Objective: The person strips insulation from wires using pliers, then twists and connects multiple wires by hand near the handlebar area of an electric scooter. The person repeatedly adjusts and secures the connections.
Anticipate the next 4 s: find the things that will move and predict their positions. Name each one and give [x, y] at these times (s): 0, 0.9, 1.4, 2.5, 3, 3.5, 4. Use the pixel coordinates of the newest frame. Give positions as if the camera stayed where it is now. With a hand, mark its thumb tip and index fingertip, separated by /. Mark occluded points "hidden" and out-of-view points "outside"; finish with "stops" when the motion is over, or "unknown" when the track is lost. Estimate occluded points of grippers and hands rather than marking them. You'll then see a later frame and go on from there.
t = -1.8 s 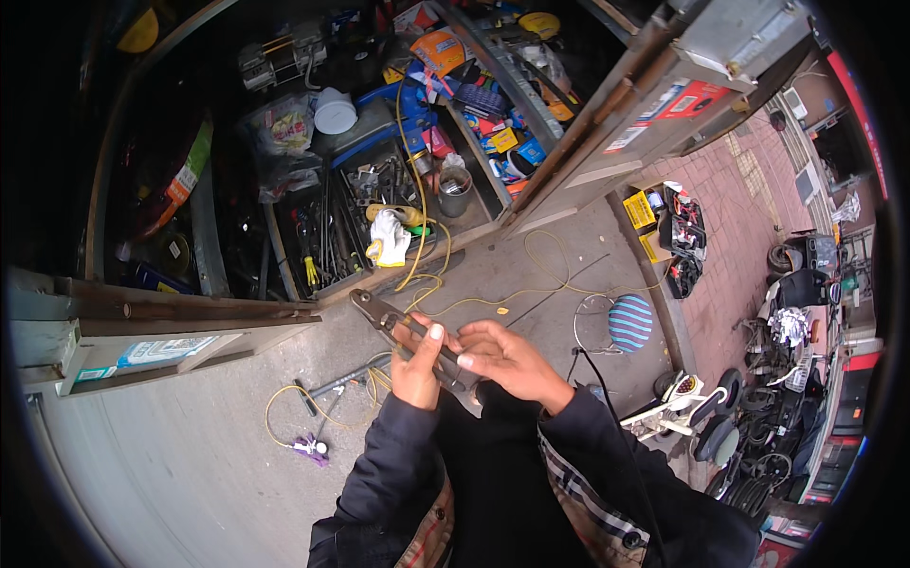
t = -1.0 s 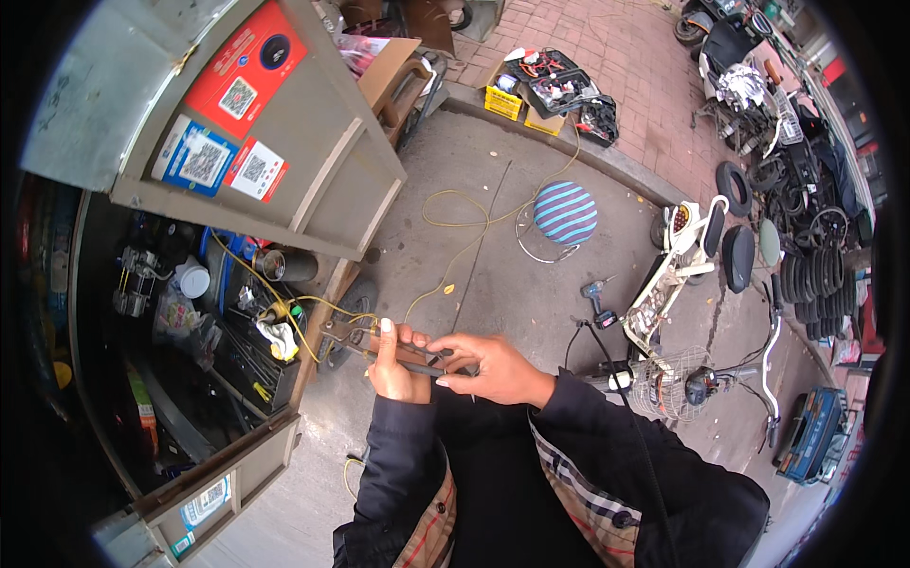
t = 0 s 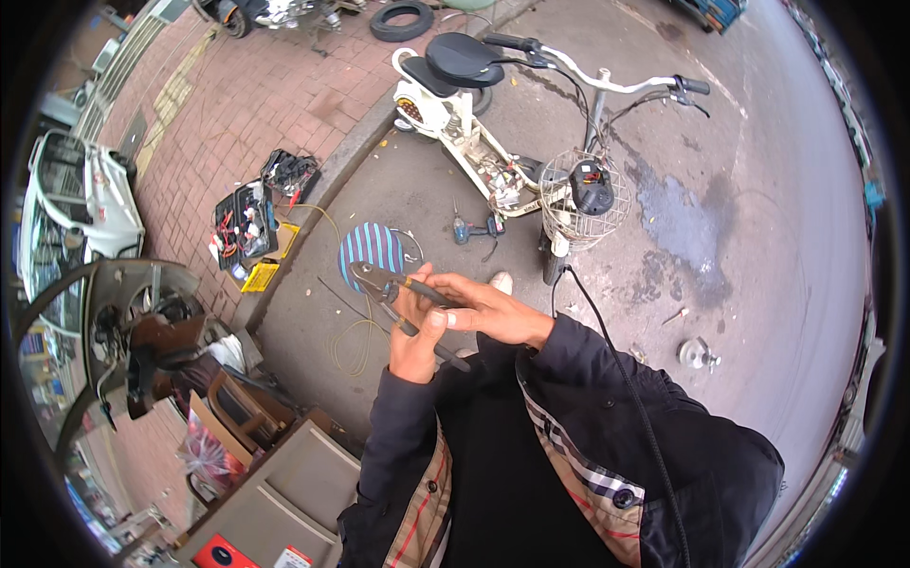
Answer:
grey-handled cutting pliers: [405, 302] [629, 201] [635, 187] [629, 173] [645, 191] [608, 141] [637, 184]
black scooter headlight unit: [591, 187] [598, 190] [595, 193] hidden [586, 182] [579, 179] [570, 181]
left hand: [440, 314]/[419, 267] [593, 168]/[584, 163] [592, 175]/[586, 173] [601, 167]/[593, 161] [587, 161]/[585, 169] [568, 157]/[570, 166] [569, 146]/[568, 167]
right hand: [444, 320]/[425, 282] [614, 240]/[646, 213] [642, 228]/[668, 191] [655, 210]/[656, 172] [641, 221]/[656, 201] [592, 160]/[606, 150] [618, 202]/[637, 192]

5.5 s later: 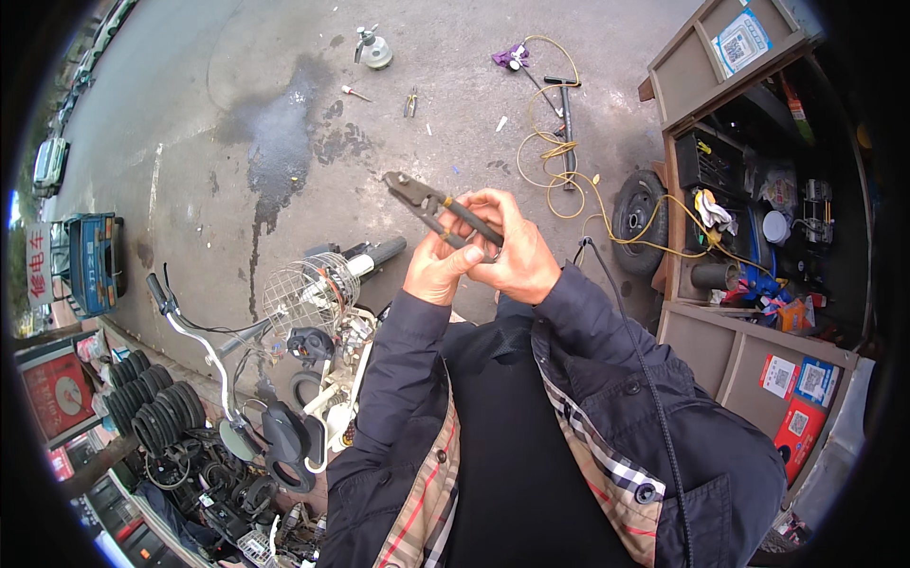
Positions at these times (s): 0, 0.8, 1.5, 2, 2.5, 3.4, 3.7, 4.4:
grey-handled cutting pliers: [441, 214] [591, 95] [690, 142] [794, 293] hidden hidden hidden hidden
left hand: [477, 249]/[471, 195] [593, 106]/[599, 104] [692, 166]/[684, 156] [694, 153]/[681, 157] [677, 144]/[667, 149] [449, 281]/[451, 278] [418, 332]/[419, 323] [304, 371]/[299, 367]
right hand: [462, 261]/[474, 191] [637, 165]/[630, 127] [673, 161]/[680, 156] [800, 299]/[799, 288] [798, 273]/[791, 256] [491, 138]/[482, 138] [420, 345]/[408, 334] [306, 331]/[300, 321]

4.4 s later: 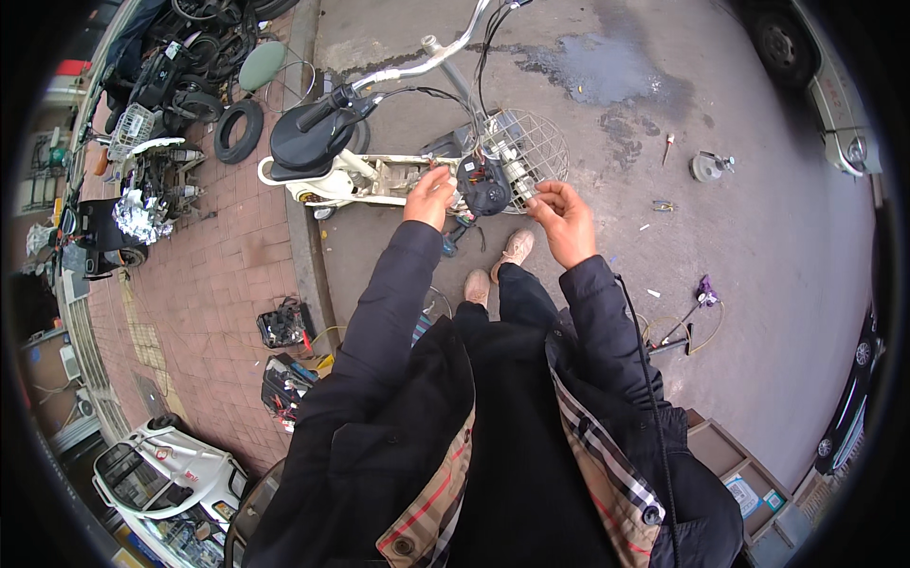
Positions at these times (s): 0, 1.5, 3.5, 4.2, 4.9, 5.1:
black scooter headlight unit: [483, 185] [497, 166] [509, 177] [508, 173] [504, 177] [504, 183]
wire bundle with connectors: [469, 142] [494, 129] [511, 153] [511, 153] [503, 158] [501, 164]
left hand: [451, 182]/[446, 168] [486, 131]/[483, 126] [496, 155]/[498, 147] [493, 147]/[493, 149] [483, 155]/[482, 155] [484, 156]/[483, 158]
right hand: [534, 204]/[537, 189] [508, 124]/[497, 128] [527, 144]/[528, 141] [531, 137]/[534, 130] [519, 146]/[522, 137] [512, 156]/[515, 144]

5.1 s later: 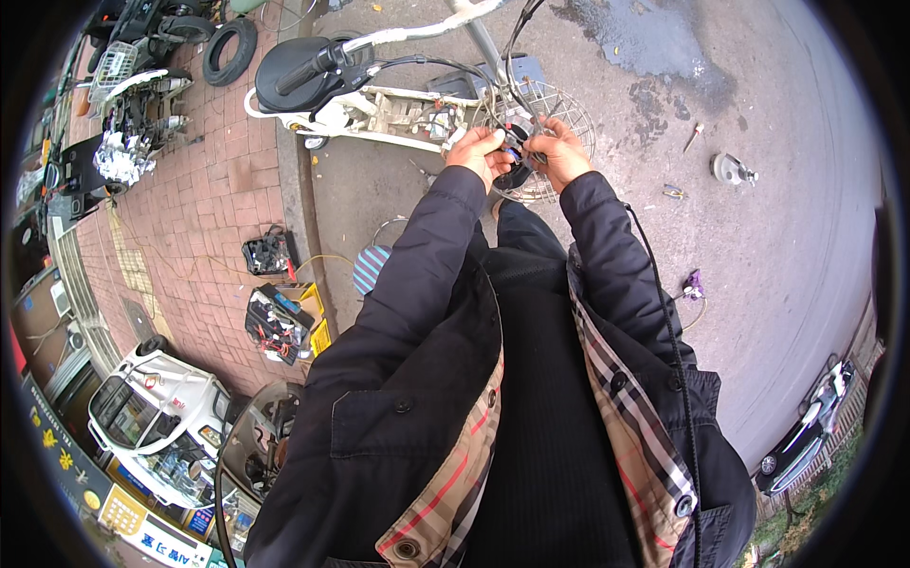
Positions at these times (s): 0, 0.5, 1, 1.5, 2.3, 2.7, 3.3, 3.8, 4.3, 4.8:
black scooter headlight unit: [513, 162] [515, 173] [517, 182] [510, 184] [520, 176] [514, 176] [507, 175] [500, 175] stops
wire bundle with connectors: [515, 146] [515, 153] [516, 154] [513, 154] [527, 149] [517, 151] [486, 133] [501, 140] stops
left hand: [497, 133]/[496, 133] [499, 145]/[495, 134] [516, 170]/[518, 151] [504, 157]/[496, 152] [517, 139]/[516, 132] [498, 157]/[497, 149] [502, 179]/[507, 164] [491, 175]/[494, 164] [483, 168]/[485, 155] [482, 145]/[480, 139]
right hand: [529, 141]/[535, 122] [529, 157]/[533, 130] [526, 159]/[531, 130] [518, 163]/[522, 132] [543, 144]/[548, 125] [532, 148]/[530, 133] [478, 117]/[497, 110] [534, 82]/[536, 78] [565, 122]/[561, 118] [564, 121]/[561, 116]

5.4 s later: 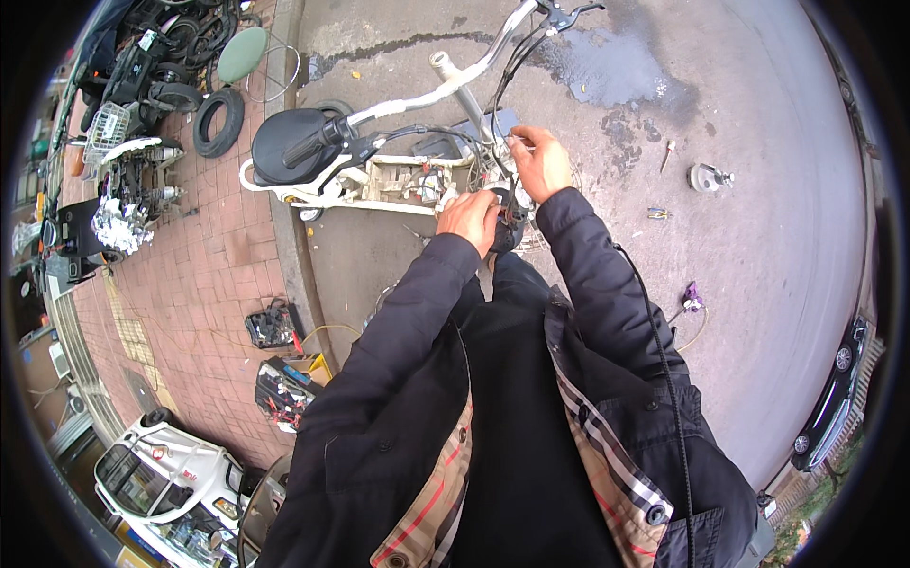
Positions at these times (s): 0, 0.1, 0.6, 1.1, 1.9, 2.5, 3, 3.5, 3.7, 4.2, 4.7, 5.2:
black scooter headlight unit: [506, 223] [505, 222] [496, 220] [500, 219] [501, 218] [501, 220] [495, 230] [494, 231] [496, 230] [498, 227] [501, 233] [547, 246]
left hand: [496, 209]/[493, 204] [492, 214]/[490, 209] [482, 225]/[480, 219] [481, 226]/[480, 218] [480, 216]/[480, 210] [479, 213]/[478, 206] [490, 196]/[488, 189] [489, 195]/[484, 189] [488, 192]/[483, 189] [499, 188]/[493, 184] stops
right hand: [518, 142]/[519, 130] [521, 135]/[519, 130] [510, 84]/[500, 75] [539, 104]/[538, 104] [570, 170]/[559, 165] [564, 175]/[567, 167] [515, 212]/[507, 216] [519, 208]/[510, 219] [528, 204]/[523, 206] [512, 200]/[523, 199] [518, 193]/[515, 197] [530, 197]/[527, 206]

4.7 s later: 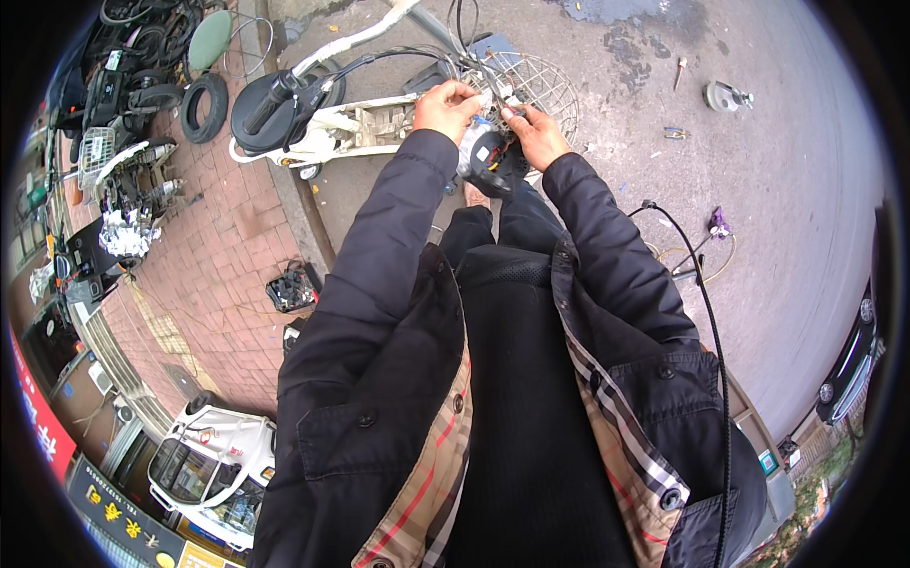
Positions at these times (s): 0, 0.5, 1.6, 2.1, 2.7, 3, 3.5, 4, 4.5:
black scooter headlight unit: [492, 159] [544, 168] [521, 150] [512, 148] [533, 150] [548, 145] [543, 134] [538, 141] [530, 146]
wire bundle with connectors: [492, 104] [493, 114] [476, 139] [466, 140] [465, 141] [472, 139] stops
left hand: [479, 102]/[474, 98] [480, 104]/[474, 104] [457, 129]/[454, 128] [455, 124]/[450, 124] [450, 121]/[445, 120] [458, 119]/[454, 117] [461, 120]/[457, 117] [458, 116]/[453, 115] [468, 122]/[464, 120]
right hand: [505, 114]/[504, 119] [517, 116]/[517, 127] [523, 104]/[510, 109] [526, 147]/[551, 118] [558, 144]/[558, 137] [573, 137]/[570, 130] [564, 130]/[570, 119] [559, 131]/[564, 127] [562, 131]/[574, 115]

